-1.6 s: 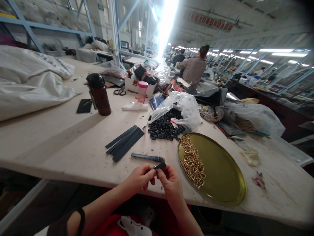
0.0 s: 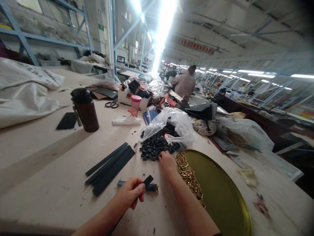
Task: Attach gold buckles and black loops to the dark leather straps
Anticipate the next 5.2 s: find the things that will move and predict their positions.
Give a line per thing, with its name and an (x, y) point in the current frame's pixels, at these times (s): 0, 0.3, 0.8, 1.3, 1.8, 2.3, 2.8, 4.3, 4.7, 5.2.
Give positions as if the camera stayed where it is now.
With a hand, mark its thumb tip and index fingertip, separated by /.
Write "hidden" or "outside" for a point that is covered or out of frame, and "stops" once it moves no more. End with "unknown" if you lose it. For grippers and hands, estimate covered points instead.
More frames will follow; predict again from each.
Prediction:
dark leather strap: (141, 187) (137, 190) (137, 206) (137, 210) (136, 215) (134, 219) (146, 220) outside outside (133, 188)
gold buckle: hidden hidden hidden hidden (144, 206) (145, 209) (160, 203) (160, 230) (158, 228) (157, 202)
small black loop: (160, 157) (155, 167) (152, 190) (149, 199) (146, 203) (146, 213) (152, 208) hidden hidden hidden
left hand: (146, 183)/(143, 187) (145, 183)/(142, 187) (148, 201)/(145, 205) (143, 214)/(140, 220) (141, 216)/(146, 209) (144, 217)/(139, 216) (148, 224)/(146, 221) outside outside (117, 159)/(116, 160)
right hand: (160, 157)/(159, 156) (155, 172)/(157, 172) (157, 199)/(154, 199) (151, 208)/(151, 202) (148, 209)/(148, 208) (152, 223)/(146, 217) (153, 206)/(158, 212) outside/(143, 229) (149, 233)/(143, 222) (149, 178)/(147, 180)

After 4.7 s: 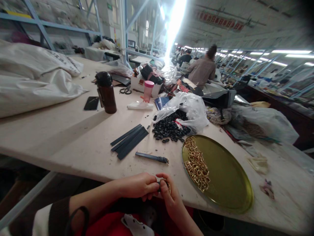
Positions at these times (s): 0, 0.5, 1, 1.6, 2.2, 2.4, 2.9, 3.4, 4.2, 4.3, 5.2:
dark leather strap: (158, 187) (149, 156) (152, 153) stops
dark leather strap: hidden (132, 141) (139, 144) (151, 175) (144, 163) (144, 164) (149, 170) (153, 170) (139, 184) (139, 184) (161, 174)
gold buckle: (168, 186) (168, 169) (167, 156) stops
small black loop: hidden hidden hidden hidden (164, 142) (168, 145) (168, 159) (167, 165) (156, 174) (156, 175) (164, 173)
left hand: (160, 186)/(151, 198) (135, 134)/(134, 135) (137, 146)/(135, 145) (159, 155)/(157, 159) (152, 156)/(156, 154) (155, 151)/(157, 157) (161, 161)/(161, 164) (161, 168)/(159, 174) (150, 173)/(154, 172) (149, 177)/(154, 174) (165, 177)/(162, 185)
right hand: (163, 182)/(158, 177) (162, 150)/(160, 153) (160, 155)/(164, 146) (157, 170)/(153, 180) (163, 142)/(164, 142) (167, 144)/(168, 145) (170, 158)/(171, 162) (168, 164)/(169, 165) (156, 175)/(154, 174) (155, 176)/(158, 177) (164, 175)/(164, 174)

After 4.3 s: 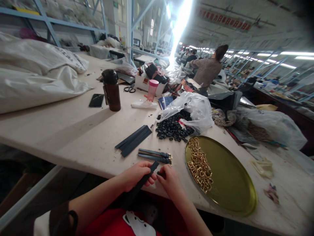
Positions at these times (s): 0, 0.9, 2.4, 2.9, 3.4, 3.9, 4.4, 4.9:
dark leather strap: (143, 182) (165, 172) (162, 166) (154, 168) (158, 162) (155, 163) (163, 170) (161, 175)
gold buckle: hidden hidden hidden (188, 141) (169, 158) (165, 165) (170, 167) (173, 168)
small black loop: (159, 173) (167, 172) hidden hidden hidden hidden hidden hidden
left hand: (153, 175)/(157, 172) (169, 175)/(166, 184) (168, 162)/(163, 169) (166, 166)/(161, 171) (165, 164)/(163, 166) (166, 164)/(162, 167) (165, 171)/(164, 178) (167, 177)/(162, 183)
right hand: (158, 175)/(161, 175) (168, 174)/(168, 172) (190, 142)/(191, 144) (189, 142)/(190, 144) (165, 159)/(165, 159) (165, 169)/(166, 165) (171, 168)/(170, 166) (175, 168)/(173, 168)

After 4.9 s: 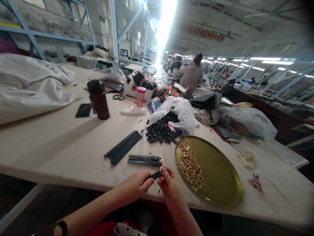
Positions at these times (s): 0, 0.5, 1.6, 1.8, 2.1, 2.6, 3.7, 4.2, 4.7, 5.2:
dark leather strap: (150, 178) (151, 177) (157, 177) (156, 178) (154, 171) (148, 159) (142, 166) (146, 170) (143, 172) (140, 177)
gold buckle: (161, 170) (153, 179) (152, 178) (151, 177) hidden hidden hidden hidden (149, 172) (151, 177)
small black loop: hidden hidden hidden hidden hidden (161, 140) (153, 161) (153, 166) (151, 170) (151, 182)
left hand: (155, 180)/(151, 187) (156, 177)/(153, 187) (153, 179)/(150, 188) (152, 180)/(148, 187) (157, 173)/(152, 176) (152, 159)/(150, 163) (150, 165)/(149, 171) (150, 172)/(152, 174) (148, 171)/(149, 167) (149, 177)/(146, 174)
right hand: (162, 170)/(162, 170) (158, 173)/(156, 178) (153, 178)/(157, 180) (155, 178)/(157, 180) (154, 171)/(156, 173) (161, 141)/(160, 140) (154, 162)/(153, 158) (154, 168)/(154, 164) (153, 169)/(150, 169) (151, 177)/(147, 178)

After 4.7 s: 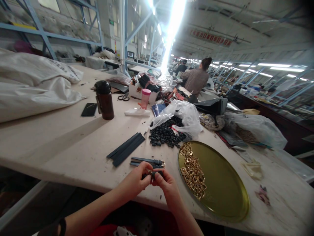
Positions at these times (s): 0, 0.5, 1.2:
dark leather strap: (146, 176) (143, 181) (154, 181)
gold buckle: (153, 176) (154, 182) (164, 179)
small black loop: (154, 175) (154, 187) (161, 180)
left hand: (151, 176)/(153, 171) (152, 182)/(149, 179) (157, 182)/(153, 182)
right hand: (157, 174)/(153, 173) (155, 183)/(150, 183) (156, 179)/(157, 180)

